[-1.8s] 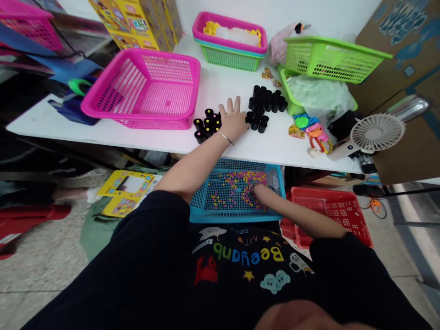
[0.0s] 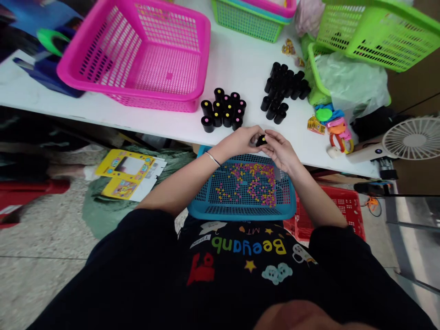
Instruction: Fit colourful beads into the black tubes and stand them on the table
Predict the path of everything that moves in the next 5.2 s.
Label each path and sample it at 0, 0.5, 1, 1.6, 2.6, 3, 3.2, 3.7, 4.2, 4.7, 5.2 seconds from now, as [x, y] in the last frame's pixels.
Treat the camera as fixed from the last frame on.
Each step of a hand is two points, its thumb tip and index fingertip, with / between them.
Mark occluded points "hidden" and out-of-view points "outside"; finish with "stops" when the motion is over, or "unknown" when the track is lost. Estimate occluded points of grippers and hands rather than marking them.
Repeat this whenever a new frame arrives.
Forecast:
black tube: [261, 140] [244, 125] hidden hidden [241, 124] stops
black tube: [280, 115] [280, 115] [280, 115] [274, 126] [267, 141] [268, 142] [269, 143] [266, 139] [257, 132] [247, 124] [247, 124]
black tube: hidden hidden hidden hidden hidden hidden hidden hidden hidden [280, 120] [281, 130]
small yellow bead: [263, 139] hidden hidden hidden [241, 122] stops
small yellow bead: hidden hidden hidden hidden hidden [271, 141] [271, 141] [269, 137] [258, 130] [247, 122] [247, 122]
left hand: [262, 148]/[262, 139] [238, 133]/[243, 122] [272, 124]/[274, 121] [263, 130]/[276, 119] [268, 150]/[271, 141] [270, 152]/[270, 142] [271, 152]/[271, 142] [270, 148]/[272, 137] [262, 127]/[269, 115] [272, 118]/[280, 117] [277, 134]/[278, 129]
right hand: [264, 134]/[264, 131] [268, 193]/[263, 188] unknown

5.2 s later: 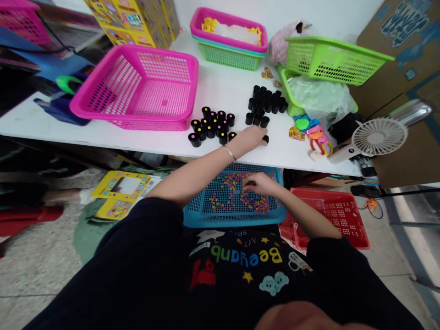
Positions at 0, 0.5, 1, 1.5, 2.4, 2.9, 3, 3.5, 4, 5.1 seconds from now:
black tube: [265, 139] [254, 150] [255, 150] [239, 146] [235, 140] [232, 137] stops
black tube: [249, 119] [249, 119] [249, 119] [249, 119] [254, 122] [251, 151] stops
small pink bead: hidden hidden [256, 149] [240, 144] [236, 138] [233, 135] stops
left hand: [262, 143]/[263, 139] [255, 157]/[252, 154] [258, 156]/[255, 152] [240, 150]/[235, 145] [253, 128]/[255, 124] [251, 158]/[256, 148] [251, 159]/[256, 147] [253, 159]/[258, 145] [254, 159]/[258, 143] [255, 159]/[260, 147]
right hand: [245, 188]/[245, 191] [255, 148]/[257, 150] [254, 146]/[255, 145] [253, 171]/[251, 167] unknown

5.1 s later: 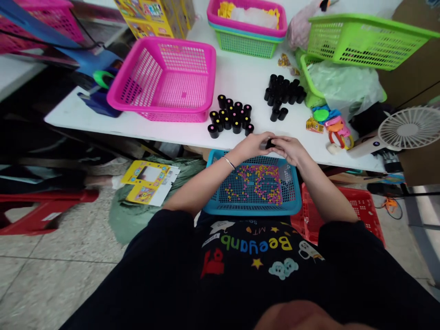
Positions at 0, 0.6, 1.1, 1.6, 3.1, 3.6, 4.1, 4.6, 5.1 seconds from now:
black tube: [269, 143] [258, 136] [248, 130] [248, 130] [248, 130] hidden hidden hidden hidden
black tube: [274, 115] [274, 115] [275, 136] [265, 144] [264, 144] [260, 145] [255, 137] [250, 129] [250, 129]
black tube: [283, 114] [283, 114] [283, 114] [283, 114] [283, 114] [283, 114] [280, 115] [274, 140] [266, 146]
left hand: [270, 152]/[275, 140] [264, 129]/[264, 113] [272, 139]/[277, 133] [264, 151]/[270, 137] [267, 150]/[270, 133] [261, 150]/[265, 141] [275, 121]/[280, 111] [273, 143]/[276, 137] [266, 153]/[272, 144]
right hand: [269, 140]/[269, 139] [272, 189]/[269, 185] [269, 187]/[270, 189] unknown

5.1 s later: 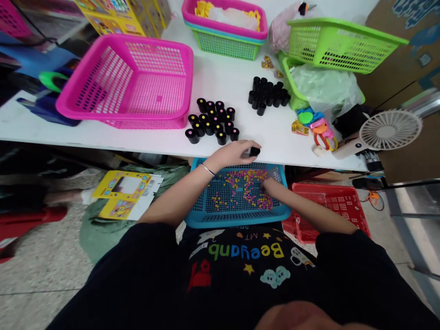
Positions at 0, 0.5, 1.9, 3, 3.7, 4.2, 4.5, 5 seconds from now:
black tube: [253, 151] [254, 153] [230, 137] hidden hidden hidden hidden hidden
bunch of black tubes: [259, 98] [259, 98] [259, 98] [258, 97] [256, 113] [272, 139] [277, 136] [277, 136]
left hand: [254, 158]/[259, 149] [255, 158]/[260, 137] [232, 145]/[232, 134] [264, 80]/[261, 85] [269, 108]/[263, 116] [284, 127]/[276, 138] [277, 117]/[266, 121] [265, 149]/[263, 140]
right hand: [267, 192]/[262, 195] [255, 150]/[265, 142] [279, 135]/[279, 128] [271, 100]/[275, 98] [247, 125]/[256, 102] [266, 151]/[275, 127] [269, 158]/[267, 155] [249, 192]/[248, 198]

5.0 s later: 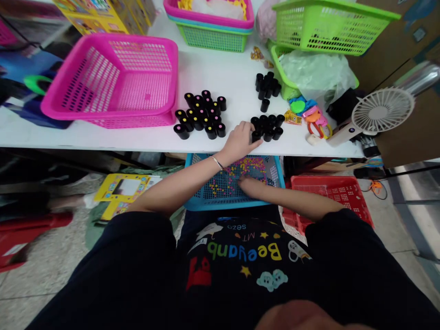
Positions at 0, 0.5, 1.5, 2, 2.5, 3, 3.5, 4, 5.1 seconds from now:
black tube: [256, 137] [249, 141] [242, 142] [244, 143] [236, 134] [231, 128] [225, 121] stops
black tube: hidden hidden hidden hidden hidden [255, 126] [245, 144] stops
small yellow bead: hidden hidden [243, 141] [239, 137] [236, 132] [231, 126] [226, 119] stops
left hand: [258, 141]/[255, 131] [252, 146]/[251, 135] [249, 149]/[253, 130] [249, 149]/[253, 134] [240, 142]/[239, 129] [257, 135]/[259, 123] [246, 151]/[247, 133] [245, 152]/[246, 130] [246, 151]/[247, 129]
right hand: [245, 185]/[244, 191] [240, 212]/[240, 220] [257, 140]/[248, 141] [255, 143]/[245, 140] unknown

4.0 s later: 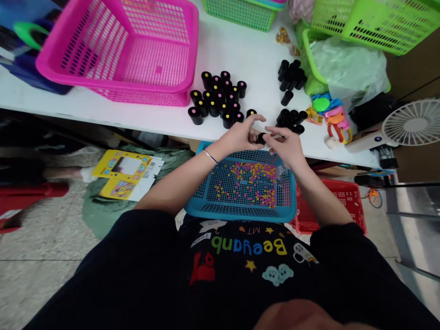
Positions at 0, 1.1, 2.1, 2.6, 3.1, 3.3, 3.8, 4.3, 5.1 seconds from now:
black tube: [261, 138] [261, 138] [261, 138] [255, 130] [250, 122] [248, 118] stops
small pink bead: [264, 137] hidden [263, 137] [257, 129] [251, 120] [249, 117] [249, 117] hidden hidden
small pink bead: hidden hidden hidden hidden hidden hidden [265, 154] [264, 136] hidden
left hand: [259, 148]/[265, 124] [260, 147]/[265, 123] [260, 144]/[264, 134] [274, 133]/[278, 113] [269, 139]/[272, 130] [261, 145]/[266, 135] [260, 147]/[266, 129] [261, 147]/[267, 125] [259, 146]/[265, 128]
right hand: [262, 135]/[262, 132] [261, 135]/[264, 137] [265, 144]/[266, 139] unknown

